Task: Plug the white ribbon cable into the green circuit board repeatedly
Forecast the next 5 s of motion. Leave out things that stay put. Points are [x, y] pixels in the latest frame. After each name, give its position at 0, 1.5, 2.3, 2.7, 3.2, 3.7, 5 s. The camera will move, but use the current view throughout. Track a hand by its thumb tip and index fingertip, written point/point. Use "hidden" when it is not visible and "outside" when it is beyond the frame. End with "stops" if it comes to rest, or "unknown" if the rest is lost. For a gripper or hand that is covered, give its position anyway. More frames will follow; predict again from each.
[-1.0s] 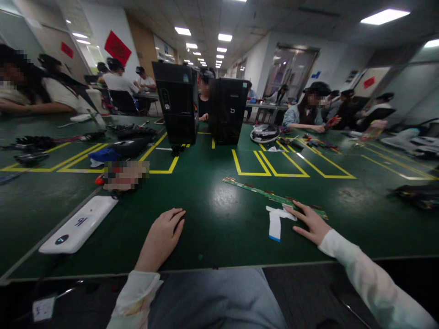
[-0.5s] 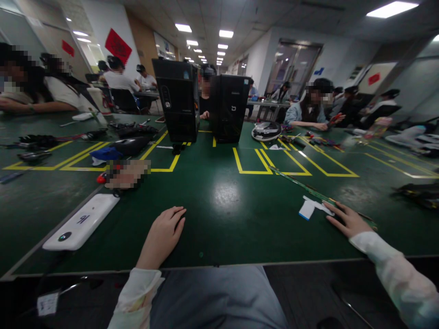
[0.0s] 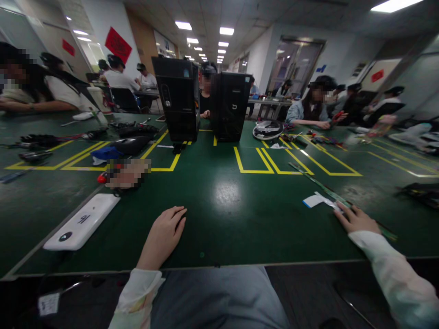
white ribbon cable: [319, 199] [276, 189] [194, 227] stops
long green circuit board: [328, 191] [336, 184] [336, 184] [336, 184] [336, 184] [336, 184] [325, 190]
right hand: [336, 210]/[339, 203] [286, 190]/[283, 186] [210, 224]/[205, 212] [209, 229]/[203, 214] [245, 203]/[246, 190] [344, 206]/[361, 210] [355, 209]/[367, 216]

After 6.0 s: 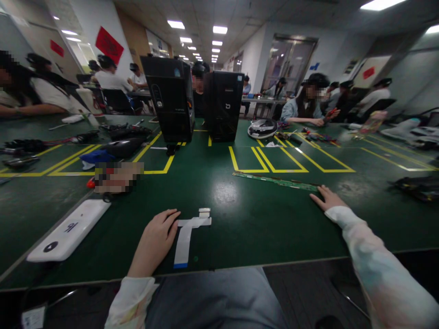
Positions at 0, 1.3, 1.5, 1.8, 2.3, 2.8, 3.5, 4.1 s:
white ribbon cable: [186, 233] [186, 233] [186, 233] [186, 233] [203, 222] [203, 219] stops
long green circuit board: [279, 182] [193, 193] [192, 193] [192, 193] [192, 195] stops
left hand: [178, 222]/[180, 213] [178, 222]/[180, 212] [178, 222]/[180, 212] [178, 222]/[180, 212] [205, 226]/[209, 216] [220, 222]/[220, 211] [219, 221]/[220, 209] [217, 220]/[221, 209]
right hand: [310, 194]/[315, 188] [232, 201]/[232, 190] [227, 200]/[224, 192] [227, 201]/[223, 194] [224, 209]/[221, 199] [223, 210]/[221, 201] [223, 211]/[221, 200] [223, 214]/[221, 200]

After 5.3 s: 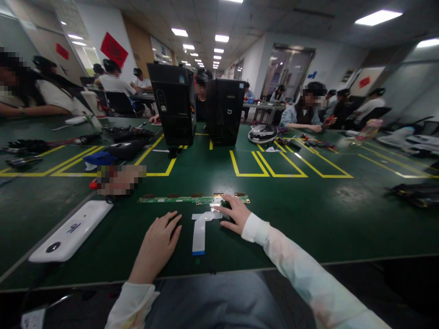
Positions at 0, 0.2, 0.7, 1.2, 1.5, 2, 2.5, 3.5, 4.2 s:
white ribbon cable: [200, 227] [200, 227] [212, 229] [281, 221] [307, 215] [317, 208] [317, 199] [302, 194] [214, 206]
long green circuit board: [194, 199] [194, 199] [205, 202] [275, 198] [307, 197] [322, 196] [327, 192] [330, 189] [330, 189]
right hand: [220, 223]/[215, 207] [219, 227]/[213, 209] [231, 228]/[224, 212] [301, 225]/[291, 213] [330, 222]/[320, 212] [338, 218]/[333, 211] [334, 210]/[338, 207] [315, 199]/[316, 196] [229, 202]/[223, 197]

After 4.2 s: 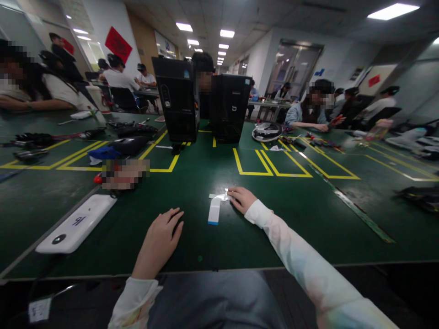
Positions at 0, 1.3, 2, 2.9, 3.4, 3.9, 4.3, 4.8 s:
white ribbon cable: [216, 204] [196, 230] stops
long green circuit board: [336, 190] [336, 190] [336, 190] [336, 190] [334, 191] [306, 192] [288, 193] [232, 190]
right hand: [231, 200]/[226, 195] [238, 201]/[234, 191] [329, 204]/[343, 203] [330, 210]/[341, 210] [342, 213]/[358, 218] unknown

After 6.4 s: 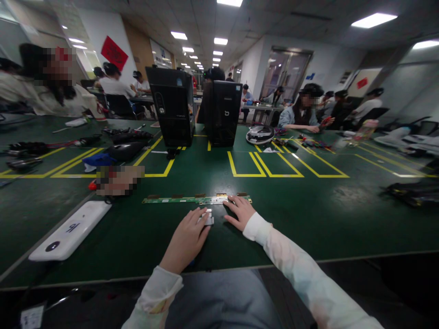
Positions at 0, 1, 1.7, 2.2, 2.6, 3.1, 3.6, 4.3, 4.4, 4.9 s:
long green circuit board: [198, 199] [191, 201] [190, 201] [191, 201] [191, 201] [190, 202] [190, 201] [190, 201] [191, 201] [190, 204]
left hand: [207, 227]/[211, 216] [219, 224]/[218, 213] [219, 221]/[220, 213] [220, 224]/[218, 212] [218, 224]/[219, 212] [216, 223]/[219, 212] [221, 220]/[218, 209] [222, 217]/[220, 207] [222, 218]/[220, 207] [220, 230]/[216, 216]

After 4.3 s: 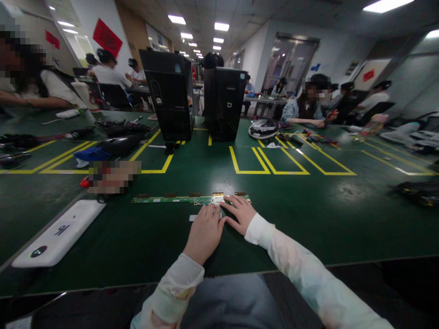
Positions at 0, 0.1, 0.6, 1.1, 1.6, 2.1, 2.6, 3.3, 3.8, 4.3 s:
white ribbon cable: [202, 219] [203, 219] [202, 223] [203, 230] [203, 230] [203, 231] [202, 228] [214, 219] [214, 219] [201, 232]
long green circuit board: [191, 199] [191, 199] [190, 203] [190, 208] [190, 208] [189, 208] [189, 206] [193, 201] stops
left hand: [225, 217]/[222, 207] [225, 219]/[222, 207] [223, 231]/[218, 216] [222, 236]/[220, 222] [222, 236]/[220, 221] [223, 234]/[220, 220] [223, 233]/[221, 218] [217, 225]/[219, 209] [175, 225]/[179, 214] [176, 225]/[180, 215]
right hand: [224, 219]/[220, 203] [224, 217]/[220, 203] [225, 219]/[221, 204] [228, 226]/[222, 211] [229, 226]/[223, 211] [229, 223]/[221, 209] [229, 226]/[221, 209] [231, 221]/[227, 201] [238, 213]/[227, 207] [221, 228]/[215, 212]

